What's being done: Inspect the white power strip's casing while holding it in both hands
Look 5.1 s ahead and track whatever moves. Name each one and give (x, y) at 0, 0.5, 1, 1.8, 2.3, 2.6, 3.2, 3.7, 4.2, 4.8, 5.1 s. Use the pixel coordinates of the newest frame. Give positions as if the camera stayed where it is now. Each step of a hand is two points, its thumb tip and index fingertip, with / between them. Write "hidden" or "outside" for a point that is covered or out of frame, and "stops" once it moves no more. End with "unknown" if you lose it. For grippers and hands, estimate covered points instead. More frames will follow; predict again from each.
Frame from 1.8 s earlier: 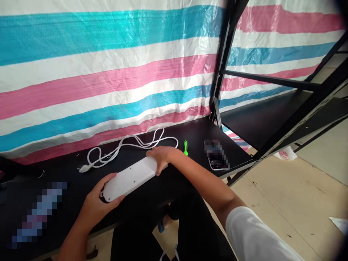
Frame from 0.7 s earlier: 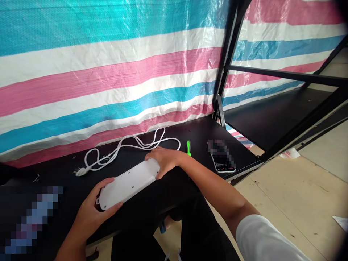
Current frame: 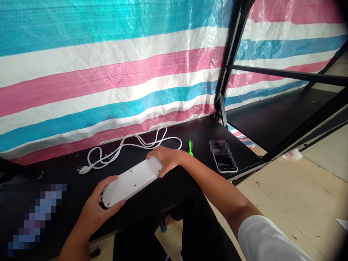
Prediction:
left hand: (123, 196)/(117, 179) (125, 196)/(117, 179) (124, 196)/(118, 180) (124, 196)/(117, 179) (125, 195)/(118, 179) (125, 194)/(118, 178) (125, 196)/(116, 179) (122, 196)/(115, 179) (119, 202)/(109, 183) stops

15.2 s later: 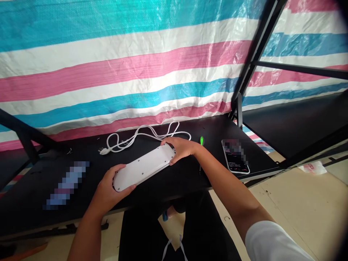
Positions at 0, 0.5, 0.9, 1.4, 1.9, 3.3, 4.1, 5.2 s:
left hand: (133, 183)/(124, 167) (132, 184)/(124, 168) (132, 184)/(122, 169) (132, 183)/(123, 170) (144, 176)/(138, 155) (148, 172)/(142, 151) stops
right hand: (171, 165)/(161, 147) (171, 166)/(161, 148) (171, 166)/(161, 147) (171, 164)/(159, 143) (169, 167)/(158, 145) (167, 169)/(155, 143) stops

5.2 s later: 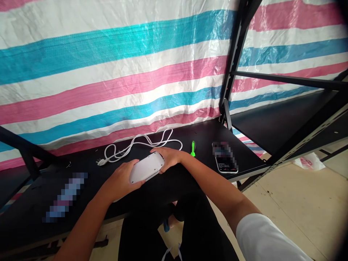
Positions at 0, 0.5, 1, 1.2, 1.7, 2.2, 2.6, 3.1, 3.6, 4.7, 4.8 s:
left hand: (142, 179)/(138, 161) (142, 180)/(139, 162) (142, 179)/(139, 162) (144, 179)/(138, 161) (142, 180)/(139, 162) (143, 179)/(139, 162) (149, 175)/(145, 157) stops

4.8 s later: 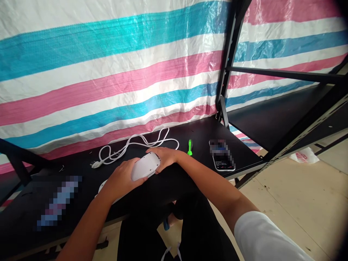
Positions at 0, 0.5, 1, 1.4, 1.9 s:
white power strip: (131, 175) (131, 175) (133, 172) (139, 159) (136, 159)
left hand: (144, 177)/(139, 160) (145, 177)/(140, 160) (147, 174)/(142, 157) (151, 162)/(149, 147) (148, 165)/(148, 145)
right hand: (158, 175)/(146, 153) (158, 175)/(146, 153) (157, 173)/(147, 150) (161, 162)/(154, 143) (157, 164)/(151, 144)

